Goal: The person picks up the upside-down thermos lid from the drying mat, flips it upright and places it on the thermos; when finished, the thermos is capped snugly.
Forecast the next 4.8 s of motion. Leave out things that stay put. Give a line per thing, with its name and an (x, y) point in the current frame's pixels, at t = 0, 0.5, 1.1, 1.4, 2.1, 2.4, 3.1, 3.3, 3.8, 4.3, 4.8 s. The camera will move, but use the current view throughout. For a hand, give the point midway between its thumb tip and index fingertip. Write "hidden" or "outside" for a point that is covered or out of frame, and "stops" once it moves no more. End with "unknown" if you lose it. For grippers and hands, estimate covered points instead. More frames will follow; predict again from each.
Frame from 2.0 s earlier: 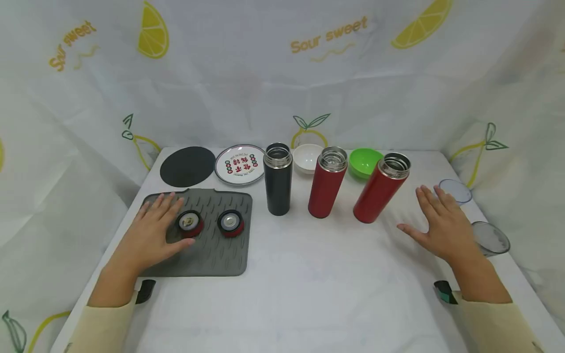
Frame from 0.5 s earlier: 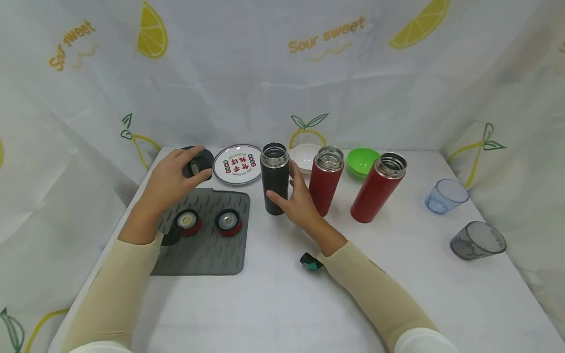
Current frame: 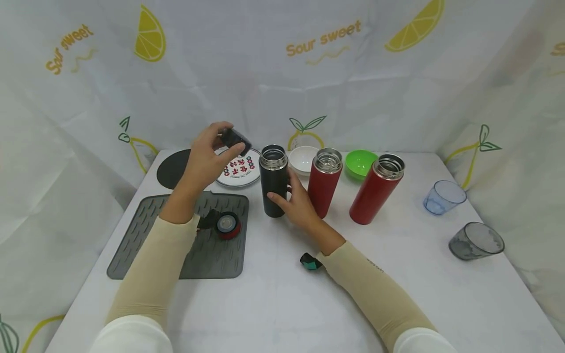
black thermos lid: (235, 141) (264, 142) (272, 150) stops
left hand: (243, 136) (269, 144) (279, 154) (280, 157) (266, 143) (283, 149) (281, 147) (280, 149) (280, 152) (276, 153) (269, 159)

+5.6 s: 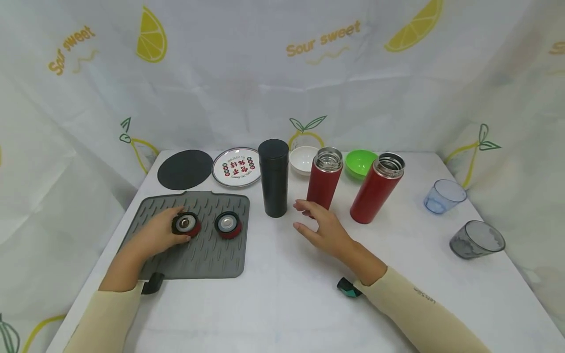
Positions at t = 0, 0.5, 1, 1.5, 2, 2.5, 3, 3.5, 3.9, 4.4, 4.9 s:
red thermos lid with steel top: (186, 225) (248, 216) (313, 218) (330, 189) (346, 151) (336, 151) (334, 153) stops
left hand: (193, 224) (256, 217) (319, 221) (337, 188) (350, 151) (341, 150) (339, 151) (327, 154) (342, 153) (329, 154) (342, 148)
right hand: (301, 215) (295, 219) (318, 217) (340, 197) (341, 168) (335, 171) stops

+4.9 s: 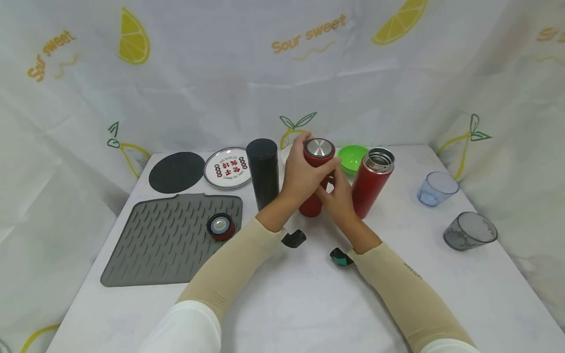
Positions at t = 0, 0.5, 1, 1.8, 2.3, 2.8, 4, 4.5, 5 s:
red thermos lid with steel top: (221, 227) (221, 227) (221, 227) (221, 227) (221, 227) (221, 227) (243, 215) (295, 219) (297, 210)
left hand: (332, 145) (326, 149) (328, 145) (329, 146) (327, 149) (321, 161) (253, 216) (303, 218) (297, 209)
right hand: (325, 171) (326, 169) (324, 169) (327, 171) (325, 169) (327, 166) (322, 198) (298, 212) (302, 211)

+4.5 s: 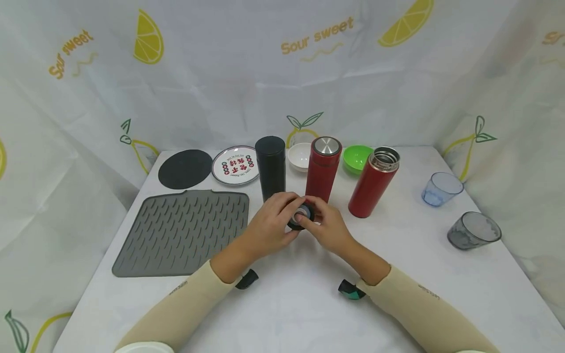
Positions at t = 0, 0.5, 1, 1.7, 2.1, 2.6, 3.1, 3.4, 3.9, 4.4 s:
red thermos lid with steel top: (301, 215) (304, 206) (309, 201) (388, 168) (389, 153) stops
left hand: (309, 214) (303, 205) (316, 198) (397, 169) (396, 152) stops
right hand: (304, 209) (307, 207) (321, 202) (400, 159) (386, 169) (386, 167) (385, 168) (384, 170) stops

